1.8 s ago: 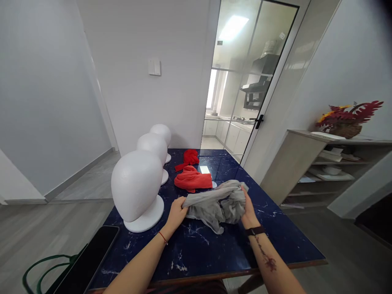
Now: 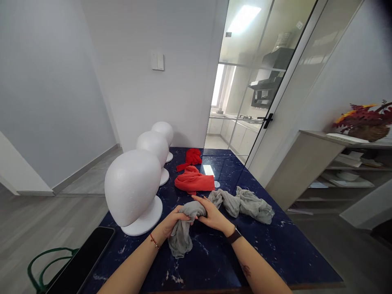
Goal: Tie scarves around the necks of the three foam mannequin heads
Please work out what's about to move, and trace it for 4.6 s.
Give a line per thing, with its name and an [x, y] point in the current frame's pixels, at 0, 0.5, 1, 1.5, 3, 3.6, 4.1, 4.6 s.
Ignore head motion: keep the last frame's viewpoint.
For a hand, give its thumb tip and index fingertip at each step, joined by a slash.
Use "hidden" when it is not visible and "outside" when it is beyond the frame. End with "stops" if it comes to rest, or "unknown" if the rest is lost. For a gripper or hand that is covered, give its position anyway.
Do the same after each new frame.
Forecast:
gray scarf: [224, 200] [217, 200] [231, 202] [233, 203] hidden [248, 204] [246, 214] [223, 238]
white foam mannequin head: [134, 189] [134, 189] [134, 189] [134, 189] [197, 187] [194, 187] [195, 193] [195, 193]
left hand: [189, 219]/[194, 216] [187, 203]/[187, 202] [191, 215]/[195, 208] [151, 235]/[145, 240] [200, 210]/[184, 193] [197, 209]/[181, 193] [194, 267]/[189, 241] [172, 267]/[175, 269]
right hand: [202, 215]/[193, 199] [223, 199]/[218, 196] [196, 215]/[189, 202] [210, 201]/[208, 205] unknown

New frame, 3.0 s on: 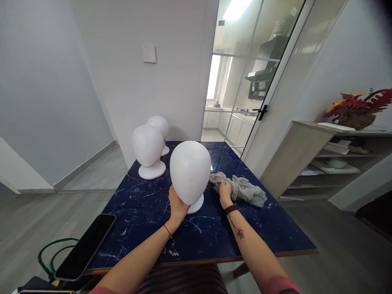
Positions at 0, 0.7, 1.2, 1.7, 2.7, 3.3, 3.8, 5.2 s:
gray scarf: hidden [239, 189] [234, 196] [213, 217] [227, 230] [196, 207] [235, 111] hidden
left hand: [193, 196]/[179, 181] [192, 195]/[176, 182] [187, 241]/[182, 221] [168, 242]/[171, 245] outside/[198, 285] unknown

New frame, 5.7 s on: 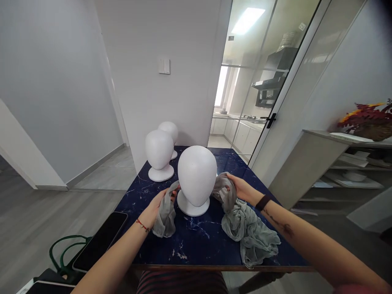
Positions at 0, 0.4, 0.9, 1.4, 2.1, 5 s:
gray scarf: [233, 208] [223, 219] [219, 210] [222, 219] [216, 220] [215, 217]
left hand: [174, 189]/[178, 187] [186, 206]/[193, 205] [194, 214]/[200, 208] [195, 215]/[200, 210] [196, 213]/[200, 211] [192, 209]/[199, 206]

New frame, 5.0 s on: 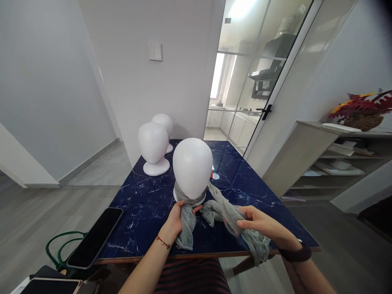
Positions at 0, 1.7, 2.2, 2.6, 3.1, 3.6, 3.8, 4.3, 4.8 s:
gray scarf: [211, 209] [180, 202] [185, 212] [187, 221] [181, 186] [189, 211] [190, 210] [196, 206] [193, 214]
right hand: [234, 225]/[232, 228] [147, 203]/[143, 213] [145, 234]/[147, 230] outside [191, 115]/[195, 120] [207, 137]/[210, 141] [221, 155]/[223, 159] [219, 238]/[218, 247] [188, 243]/[179, 246]

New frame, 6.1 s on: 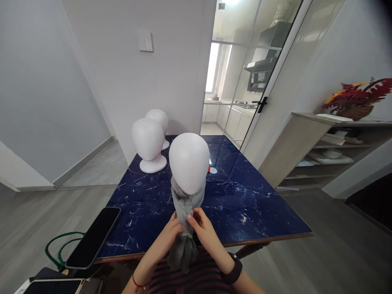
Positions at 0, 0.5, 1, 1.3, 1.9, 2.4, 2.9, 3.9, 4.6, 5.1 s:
gray scarf: [186, 208] [186, 210] [187, 207] [187, 207] [188, 206] [188, 206] [190, 206] [186, 205] [186, 206] [186, 199]
left hand: [186, 225]/[190, 219] [180, 218]/[182, 210] [163, 231]/[169, 224] [156, 215]/[159, 213] [178, 218]/[188, 202] [179, 214]/[187, 197] [186, 208]/[189, 208] [182, 208]/[180, 211] [177, 207]/[177, 202] [160, 203]/[157, 200]
right hand: [190, 215]/[190, 216] [190, 215]/[190, 216] [196, 216]/[197, 216] [193, 222]/[193, 223] [187, 224]/[186, 215] [187, 222]/[194, 223] [189, 220]/[195, 221] [189, 210]/[188, 200] [196, 206]/[194, 201] [203, 202]/[202, 201]

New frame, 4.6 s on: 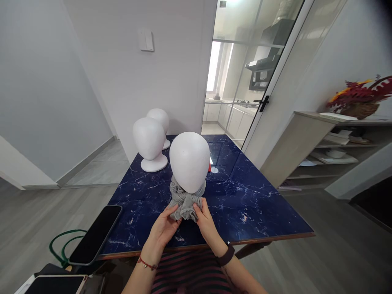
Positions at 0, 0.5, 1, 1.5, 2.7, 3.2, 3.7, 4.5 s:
gray scarf: [186, 204] [186, 197] [186, 199] [185, 195] [185, 210] stops
left hand: [177, 206]/[177, 201] [160, 201]/[157, 198] [177, 206]/[169, 194] [161, 196]/[161, 197] [186, 212]/[185, 206] [174, 212]/[170, 201] [190, 202]/[173, 188] [175, 191]/[173, 174]
right hand: [195, 204]/[193, 200] [203, 201]/[202, 200] [202, 198]/[202, 197] [205, 193]/[206, 193] [189, 232]/[189, 226] [205, 190]/[206, 176] [191, 188]/[194, 171] [202, 180]/[201, 180]

